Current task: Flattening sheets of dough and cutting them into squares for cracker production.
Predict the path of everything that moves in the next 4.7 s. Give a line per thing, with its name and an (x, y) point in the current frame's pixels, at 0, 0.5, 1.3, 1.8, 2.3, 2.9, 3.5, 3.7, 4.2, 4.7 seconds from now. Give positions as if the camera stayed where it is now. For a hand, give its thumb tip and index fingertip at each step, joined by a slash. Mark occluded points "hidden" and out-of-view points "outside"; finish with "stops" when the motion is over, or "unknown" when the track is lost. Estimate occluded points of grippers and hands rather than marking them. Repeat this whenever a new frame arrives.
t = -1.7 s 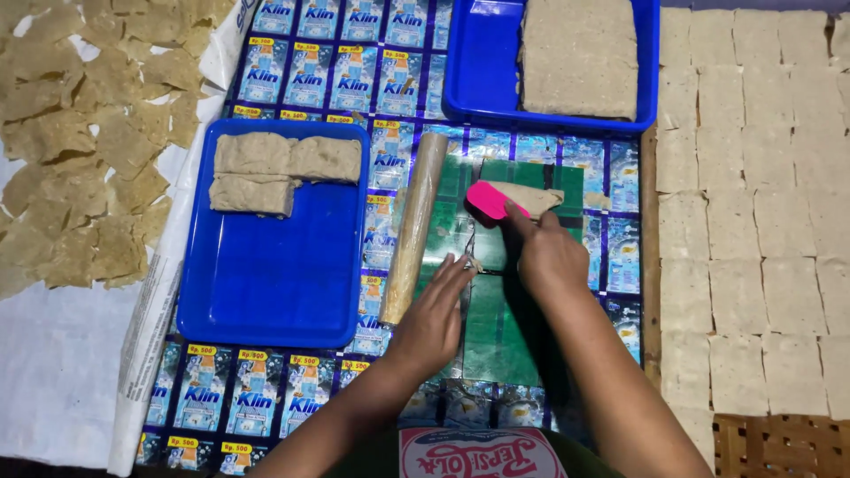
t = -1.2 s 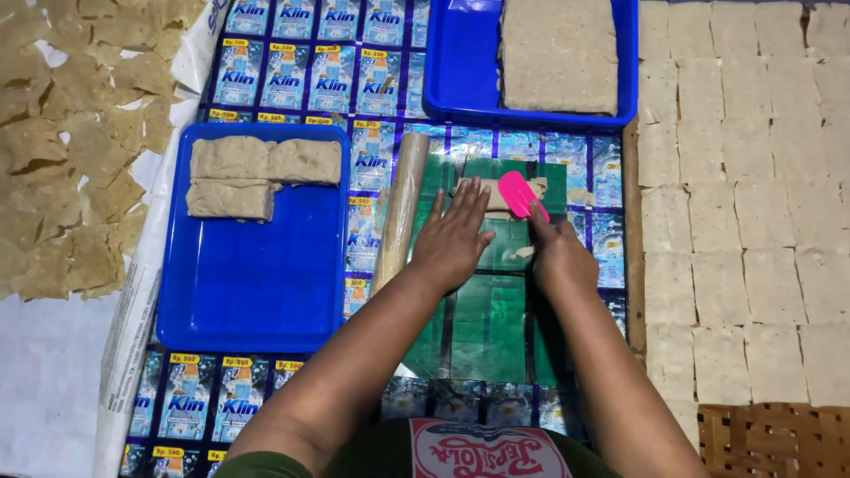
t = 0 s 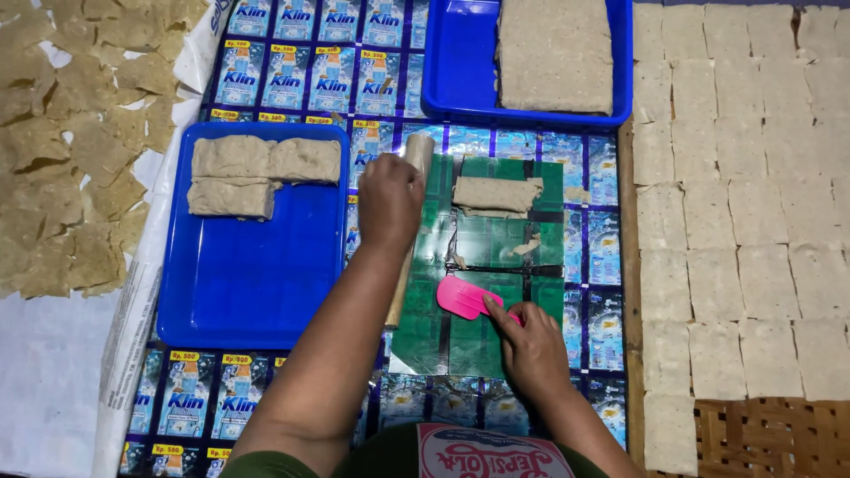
pink plastic spatula: (493, 308) (481, 321) (477, 327) stops
wooden rolling pin: (405, 230) (405, 219) (490, 196) (486, 203) (481, 198) (479, 215) (483, 256) (485, 273) (475, 221) (469, 213)
thin dough sheet: (495, 195) (495, 195) (490, 190) (487, 187) (484, 183) (485, 190) (492, 212) (490, 221) (476, 196) (467, 196)
left hand: (415, 180)/(415, 182) (419, 227)/(394, 201) (454, 166)/(435, 172) (438, 169)/(429, 186) (423, 150)/(423, 130) (431, 193)/(425, 173) (427, 261)/(431, 228) (427, 289)/(428, 251) (439, 193)/(425, 169) (428, 174)/(422, 138)
right hand: (505, 331)/(486, 299) (480, 331)/(476, 312) (539, 160)/(554, 183) (532, 168)/(549, 188) (533, 165)/(530, 135) (523, 193)/(538, 158) (522, 262)/(552, 217) (518, 289)/(549, 241) (508, 193)/(522, 158) (495, 178)/(515, 136)

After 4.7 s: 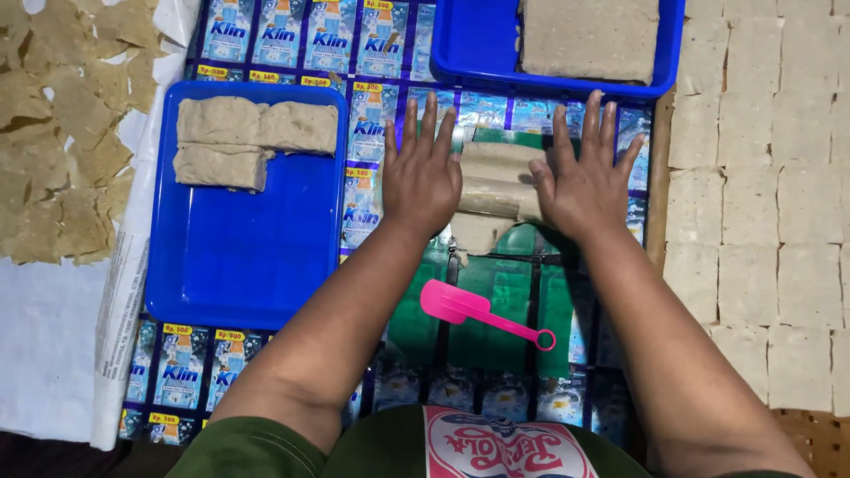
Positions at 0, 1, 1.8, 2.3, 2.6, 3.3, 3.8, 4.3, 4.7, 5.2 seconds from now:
wooden rolling pin: (499, 200) (509, 240) (509, 199) (512, 261) (502, 251) (507, 176) (501, 179) (515, 181) (499, 181) (503, 207)
thin dough sheet: (498, 179) (512, 194) (510, 210) (521, 204) (512, 190) (511, 219) (511, 220) (511, 220) (511, 220) (505, 180)
left hand: (455, 152)/(451, 109) (468, 247)/(446, 198) (469, 165)/(467, 122) (461, 270)/(455, 231) (455, 272)/(439, 225) (469, 105)/(457, 61) (575, 204)/(567, 175) (531, 134)/(529, 137) (490, 123)/(499, 72) (464, 187)/(460, 151)
right hand: (533, 161)/(560, 112) (531, 264)/(564, 216) (543, 181)/(570, 143) (543, 298)/(568, 253) (522, 296)/(555, 247) (544, 131)/(575, 87) (581, 154)/(617, 113) (550, 207)/(568, 161) (540, 212)/(555, 166) (542, 184)/(567, 146)

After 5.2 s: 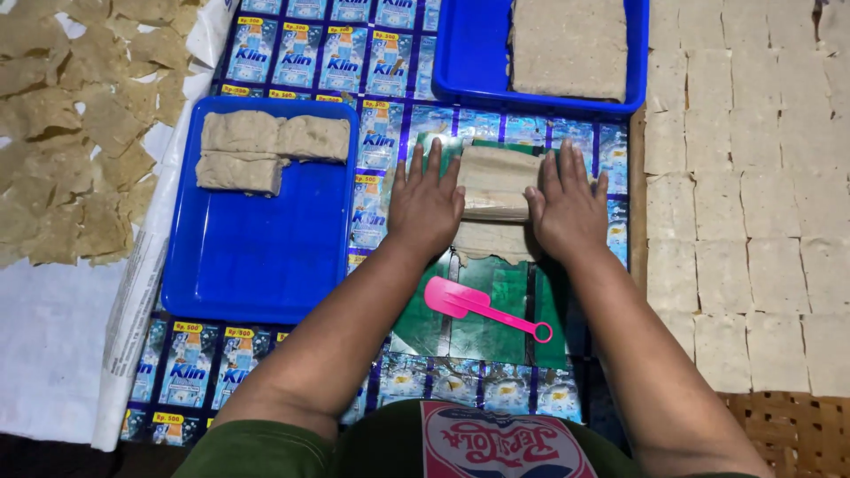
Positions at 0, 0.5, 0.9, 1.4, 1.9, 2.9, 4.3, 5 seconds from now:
pink plastic spatula: (485, 309) (485, 309) (485, 309) (469, 305) (537, 289) (538, 226) (465, 253) (531, 206)
wooden rolling pin: (497, 206) (496, 219) (490, 261) (430, 204) (402, 191) (395, 179) (388, 178) (389, 175)
left hand: (461, 190)/(457, 161) (451, 168)/(445, 134) (469, 268)/(453, 218) (414, 255)/(386, 224) (400, 252)/(399, 227) stops
right hand: (529, 188)/(549, 157) (537, 170)/(549, 141) (531, 248)/(555, 208) (484, 332)/(481, 315) (537, 310)/(546, 307) (535, 244)/(545, 242) (464, 270)/(473, 268) (545, 240)/(541, 214)

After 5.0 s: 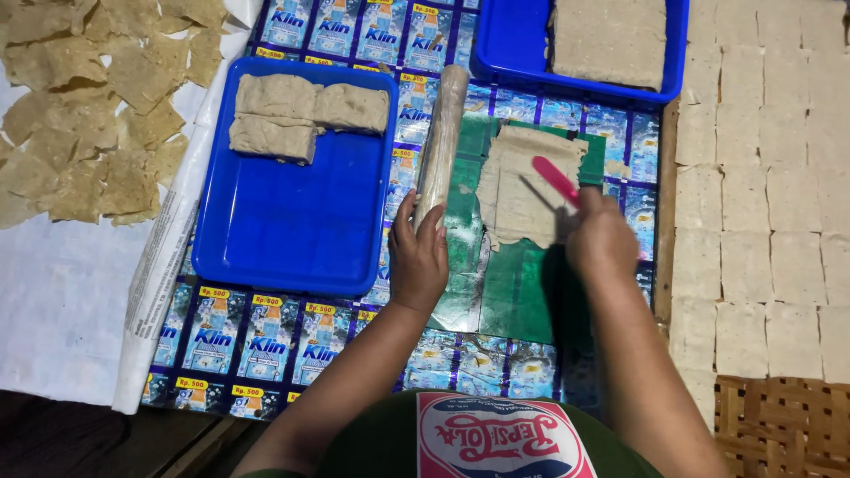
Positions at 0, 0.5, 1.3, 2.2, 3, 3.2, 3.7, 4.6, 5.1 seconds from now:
pink plastic spatula: (571, 194) (632, 200) (566, 178) (634, 235) (544, 223) (546, 229) (626, 269) (636, 244) (564, 187)
right hand: (580, 229)/(577, 203) (634, 201)/(636, 199) (569, 183)/(573, 186) (645, 246)/(639, 243) (550, 235)/(551, 234) (554, 239)/(549, 234) (621, 272)/(605, 258) (641, 253)/(637, 246) (574, 196)/(570, 192)

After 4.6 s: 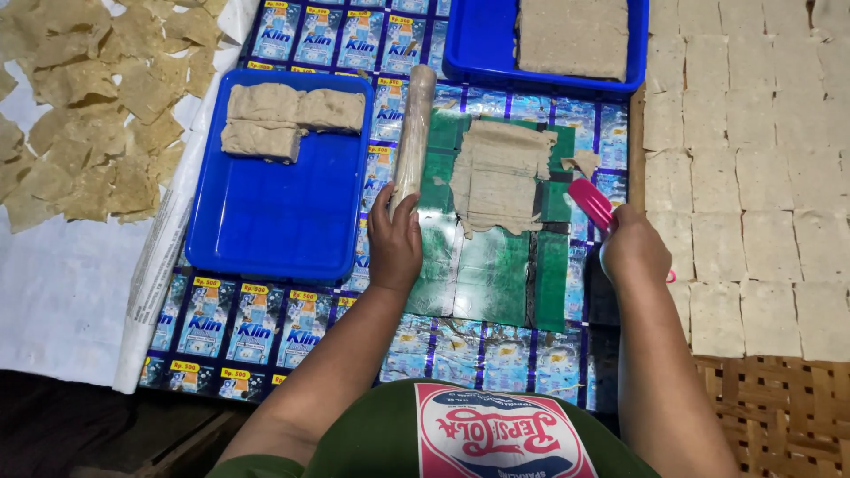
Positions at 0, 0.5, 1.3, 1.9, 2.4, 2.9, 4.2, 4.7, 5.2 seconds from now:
pink plastic spatula: (608, 220) (534, 171) (530, 169) (594, 197) (541, 263) (510, 258) (585, 241) (585, 222) (591, 224)
cut dough square: hidden hidden hidden hidden (504, 195) (504, 195) (522, 198) (504, 181) (511, 208)
left hand: (416, 214)/(418, 196) (416, 214)/(419, 196) (417, 211)/(420, 193) (417, 213)/(419, 194) (415, 214)/(419, 195) (406, 217)/(385, 190) (525, 237)/(522, 196) (509, 180)/(508, 174) (494, 190)/(494, 182)
right hand: (613, 228)/(611, 223) (544, 178)/(540, 175) (536, 173)/(533, 175) (601, 207)/(603, 202) (539, 269)/(544, 271) (509, 269)/(513, 270) (586, 240)/(577, 244) (586, 234)/(575, 226) (556, 205)/(526, 199)

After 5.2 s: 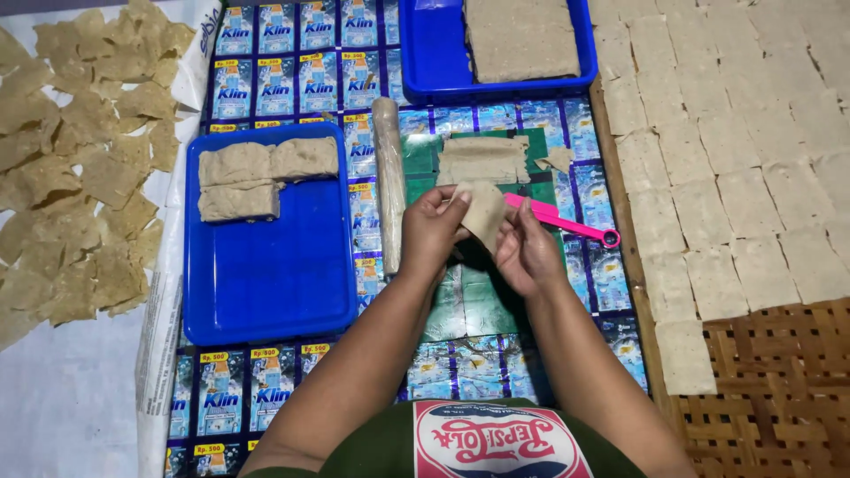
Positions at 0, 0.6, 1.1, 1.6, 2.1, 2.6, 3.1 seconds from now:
pink plastic spatula: (555, 219) (555, 219) (555, 219) (555, 219) (555, 219) (555, 212) (476, 264)
cut dough square: (482, 212) (613, 303) (719, 319) (724, 340) (726, 340) (731, 348) (731, 348)
left hand: (463, 197)/(462, 190) (569, 308)/(555, 298) (566, 309)/(575, 295) (567, 312)/(573, 299) (551, 298)/(556, 281) (465, 285)/(464, 260) (444, 285)/(416, 247)
right hand: (524, 201)/(495, 201) (643, 303)/(644, 289) (736, 346)/(755, 336) (740, 369)/(763, 357) (752, 380)/(775, 371) (571, 240)/(566, 210) (494, 266)/(469, 253)

